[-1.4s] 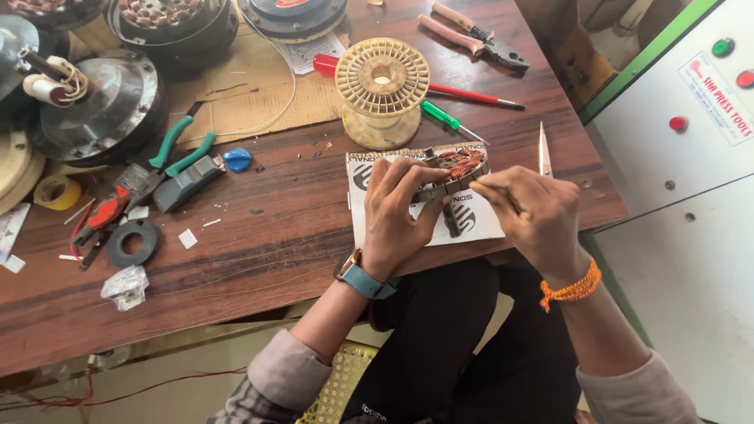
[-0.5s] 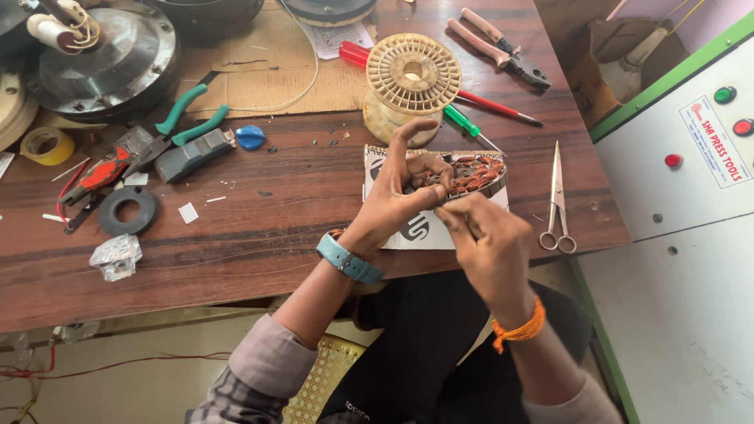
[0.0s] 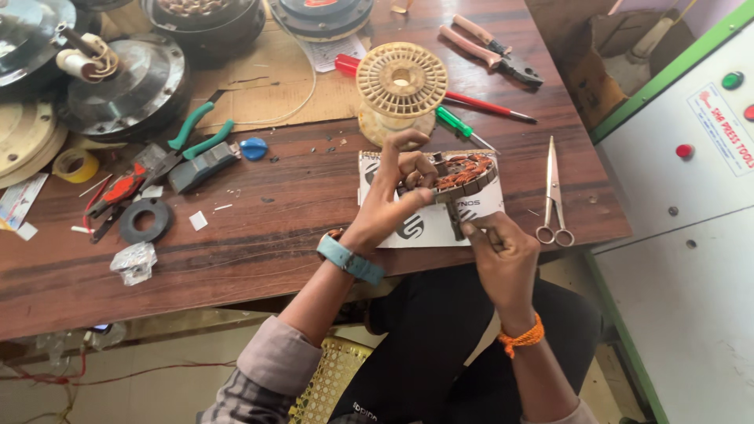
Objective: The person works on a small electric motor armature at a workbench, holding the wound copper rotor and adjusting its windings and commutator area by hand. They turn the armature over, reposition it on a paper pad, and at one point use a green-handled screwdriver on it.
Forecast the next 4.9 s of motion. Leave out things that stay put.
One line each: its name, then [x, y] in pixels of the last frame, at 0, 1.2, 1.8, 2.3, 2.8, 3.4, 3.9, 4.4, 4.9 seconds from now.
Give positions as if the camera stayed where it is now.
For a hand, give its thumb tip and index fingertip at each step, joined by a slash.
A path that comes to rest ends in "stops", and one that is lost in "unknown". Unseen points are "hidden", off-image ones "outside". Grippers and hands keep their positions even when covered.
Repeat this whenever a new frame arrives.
left hand: [437, 196]/[425, 136] [469, 199]/[440, 143] [428, 192]/[422, 128] [460, 200]/[459, 171] [459, 199]/[457, 175] [437, 181]/[420, 117] [432, 189]/[421, 131] [463, 200]/[451, 147] [470, 194]/[452, 148]
right hand: [468, 224]/[469, 223] [452, 152]/[462, 145] [429, 217]/[441, 215] [491, 216]/[494, 223] [480, 156]/[495, 158] [435, 175]/[442, 170] [444, 220]/[449, 228] [501, 211]/[509, 214] [473, 157]/[494, 153]

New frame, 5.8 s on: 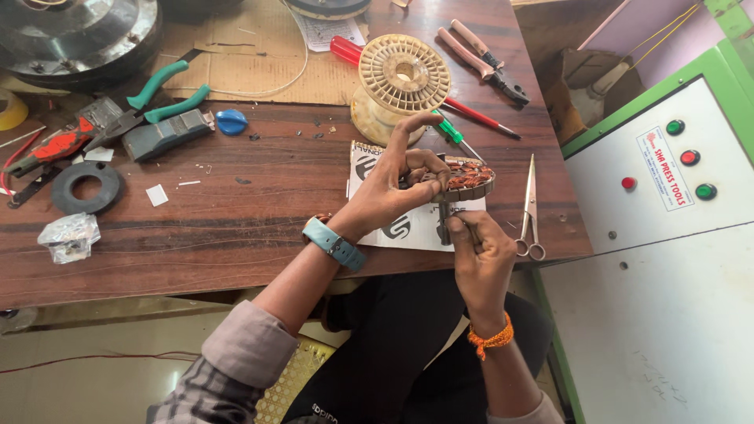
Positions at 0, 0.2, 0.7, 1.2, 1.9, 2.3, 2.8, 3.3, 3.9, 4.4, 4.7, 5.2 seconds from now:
left hand: [431, 190]/[435, 117] [455, 211]/[448, 127] [453, 210]/[461, 179] [459, 207]/[461, 179] [441, 189]/[436, 123] [455, 208]/[454, 141] [456, 205]/[464, 177] [430, 153]/[410, 98] [433, 187]/[436, 121] [459, 201]/[463, 156] [458, 205]/[467, 174] [430, 161]/[418, 105]
right hand: [452, 215]/[449, 221] [443, 230]/[435, 229] [501, 202]/[510, 198] [476, 161]/[482, 156] [442, 216]/[450, 219] [460, 234]/[461, 245] [512, 182]/[524, 186] [455, 149]/[470, 143] [440, 218]/[450, 221] [504, 213]/[518, 228] [508, 168]/[526, 178] [441, 142]/[459, 139]

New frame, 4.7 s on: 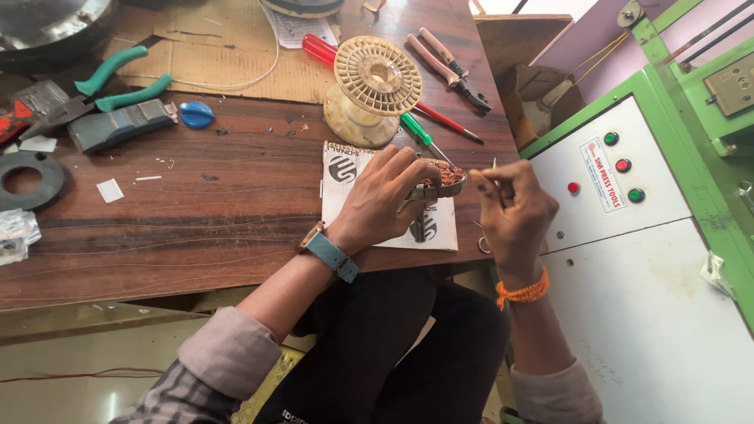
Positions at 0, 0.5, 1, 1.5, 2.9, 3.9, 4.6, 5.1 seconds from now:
left hand: [427, 204]/[437, 174] [403, 161]/[390, 107] [416, 182]/[406, 115] [419, 194]/[402, 109] [432, 202]/[404, 150] [410, 187]/[405, 110] [409, 186]/[412, 160] [417, 204]/[423, 178]
right hand: [474, 170]/[490, 179] [412, 143]/[430, 141] [415, 217]/[423, 225] [428, 230]/[430, 242] [424, 140]/[441, 136] [419, 192]/[429, 192] [413, 216]/[419, 221] [441, 226]/[447, 223]

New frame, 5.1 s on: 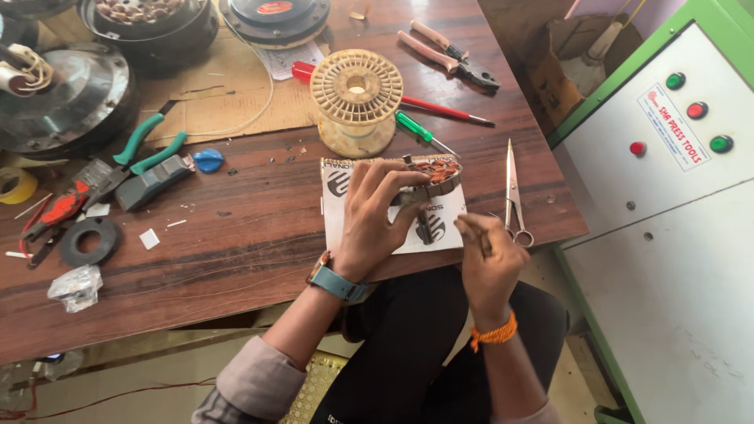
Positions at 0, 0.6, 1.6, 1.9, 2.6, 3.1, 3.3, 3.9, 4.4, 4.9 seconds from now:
left hand: [424, 203]/[421, 177] [430, 205]/[421, 161] [420, 214]/[390, 147] [428, 209]/[403, 151] outside unknown
right hand: [459, 221]/[466, 217] [435, 163]/[443, 157] [431, 229]/[437, 240] [484, 276]/[487, 271] [494, 277]/[492, 271] [505, 269]/[503, 262] [580, 252]/[579, 242] [550, 261]/[548, 248] [604, 335]/[591, 309] [487, 256]/[476, 246]

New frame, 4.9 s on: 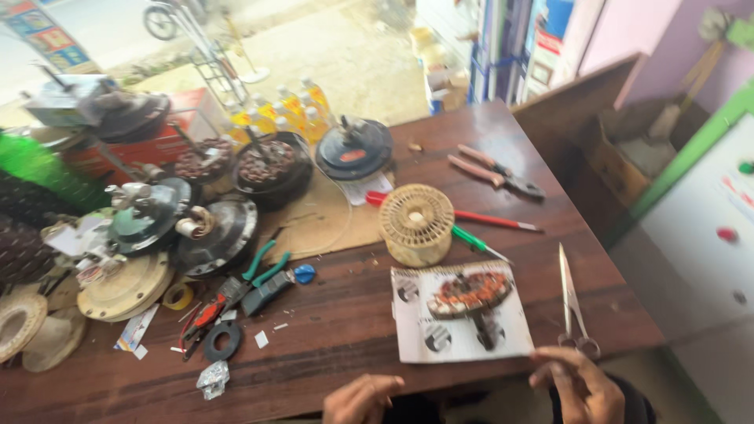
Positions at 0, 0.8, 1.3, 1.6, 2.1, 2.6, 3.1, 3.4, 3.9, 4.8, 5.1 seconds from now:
copper-wound motor armature with shaft: [470, 296] [470, 296] [470, 296] [470, 296] [458, 303] [455, 300] [433, 325] [429, 338] [433, 357] [431, 361] [434, 351]
white paper pad with black logos: [461, 312] [461, 312] [461, 312] [461, 312] [460, 318] [463, 315] [475, 331] stops
left hand: [387, 384]/[398, 378] [402, 389]/[413, 390] [414, 365]/[444, 353] [484, 288]/[535, 292] [466, 299]/[491, 298] [448, 313]/[469, 279] [437, 339]/[426, 315] [439, 350]/[420, 332] [442, 369]/[426, 349] [446, 378]/[436, 344] [444, 379]/[420, 329]
right hand: [560, 359]/[547, 347] [577, 358]/[564, 350] [542, 368]/[529, 361] [558, 371]/[548, 364] [533, 367]/[521, 361] [547, 368]/[534, 360] [498, 339]/[500, 315] [472, 329]/[469, 314] [470, 347]/[471, 337] [452, 327]/[449, 322] [430, 312]/[433, 302]

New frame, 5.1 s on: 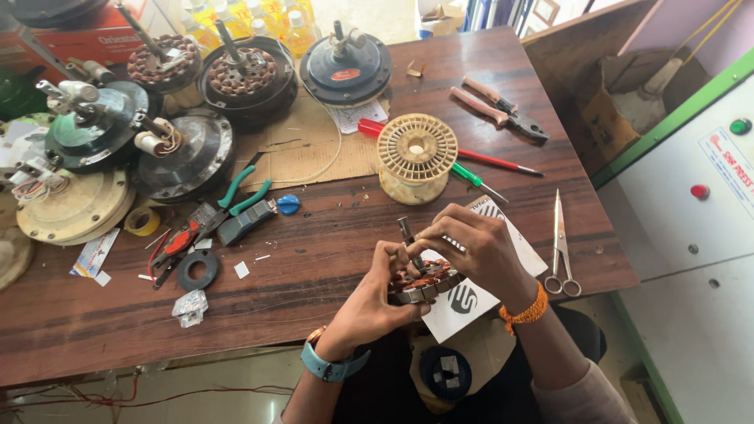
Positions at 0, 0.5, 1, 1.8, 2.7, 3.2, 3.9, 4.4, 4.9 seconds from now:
copper-wound motor armature with shaft: [424, 283] [412, 263] [412, 250] [413, 264] [401, 262] [416, 258] [411, 261] [415, 268] [402, 268]
left hand: [431, 309]/[410, 261] [415, 282]/[388, 221] [404, 265]/[404, 236] [425, 270]/[406, 255] [405, 255]/[383, 243] [407, 254]/[378, 241] [424, 265]/[407, 246] [435, 283]/[415, 247] [419, 272]/[377, 239]
right hand: [423, 245]/[427, 235] [433, 249]/[437, 243] [442, 273]/[442, 279] [442, 239]/[443, 232] [386, 224]/[392, 215] [433, 260]/[440, 263] [449, 255]/[456, 262] [425, 232]/[431, 226] [414, 254]/[419, 246]

